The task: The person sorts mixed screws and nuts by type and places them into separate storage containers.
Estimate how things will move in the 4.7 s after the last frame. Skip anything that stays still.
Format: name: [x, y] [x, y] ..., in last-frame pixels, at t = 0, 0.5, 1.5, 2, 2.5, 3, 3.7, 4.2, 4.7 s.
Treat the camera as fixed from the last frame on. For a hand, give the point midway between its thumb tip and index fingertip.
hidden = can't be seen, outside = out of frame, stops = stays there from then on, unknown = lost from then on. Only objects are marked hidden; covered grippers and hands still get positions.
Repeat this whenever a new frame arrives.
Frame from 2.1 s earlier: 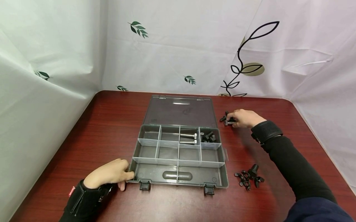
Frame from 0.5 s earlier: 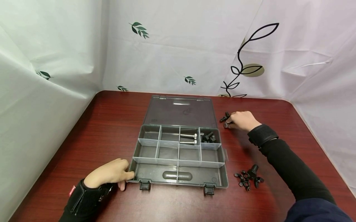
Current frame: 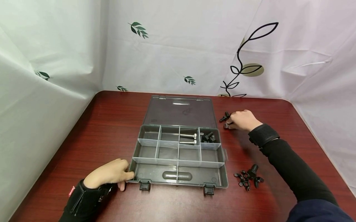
large silver hex bolt: [228, 125] [230, 120] [229, 117] [228, 116] [223, 117] [220, 118] [211, 119] [204, 119] [198, 121]
right hand: [231, 126] [233, 124] [233, 121] [231, 121] [226, 121] [224, 123] [216, 122] [208, 122] [203, 124]

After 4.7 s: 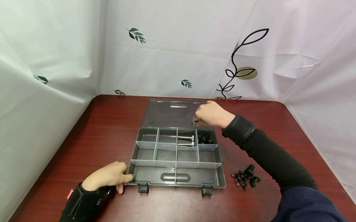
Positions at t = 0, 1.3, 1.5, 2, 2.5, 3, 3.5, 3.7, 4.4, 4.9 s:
large silver hex bolt: [195, 122] [185, 127] [185, 128] [188, 139] [190, 136] stops
right hand: [200, 125] [189, 131] [190, 131] [188, 129] [192, 120] [199, 117] [210, 115] [214, 113] [222, 112] [226, 114]

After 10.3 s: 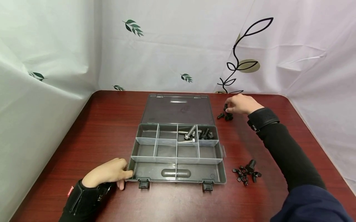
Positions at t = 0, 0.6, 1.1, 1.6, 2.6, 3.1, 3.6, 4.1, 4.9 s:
short black hex bolt: [226, 107] [218, 110] [214, 111] [208, 116] [198, 126] [193, 127] [189, 129] [186, 134] [183, 140]
right hand: [228, 108] [220, 110] [217, 111] [211, 118] [201, 129] [197, 130] [192, 132] [189, 137] [186, 143]

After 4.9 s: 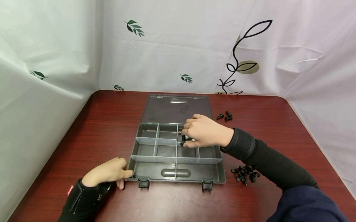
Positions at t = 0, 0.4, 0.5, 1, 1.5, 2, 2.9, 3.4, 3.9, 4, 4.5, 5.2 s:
short black hex bolt: [183, 140] [182, 151] stops
right hand: [186, 142] [183, 143] [182, 142] [183, 140] [190, 135] [202, 125] [216, 113] [227, 111] stops

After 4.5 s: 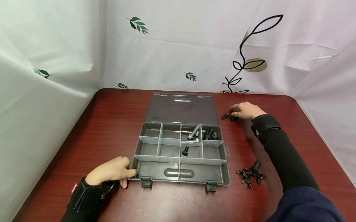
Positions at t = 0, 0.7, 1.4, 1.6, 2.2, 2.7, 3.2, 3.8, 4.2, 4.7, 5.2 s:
short black hex bolt: [233, 113] [233, 111] [236, 110] [237, 110] [236, 107] [233, 105] [227, 104] [219, 107] [214, 112] [211, 115] [209, 118]
right hand: [234, 111] [234, 112] [237, 111] [238, 111] [236, 108] [233, 107] [228, 106] [219, 108] [214, 113] [210, 116] [207, 120]

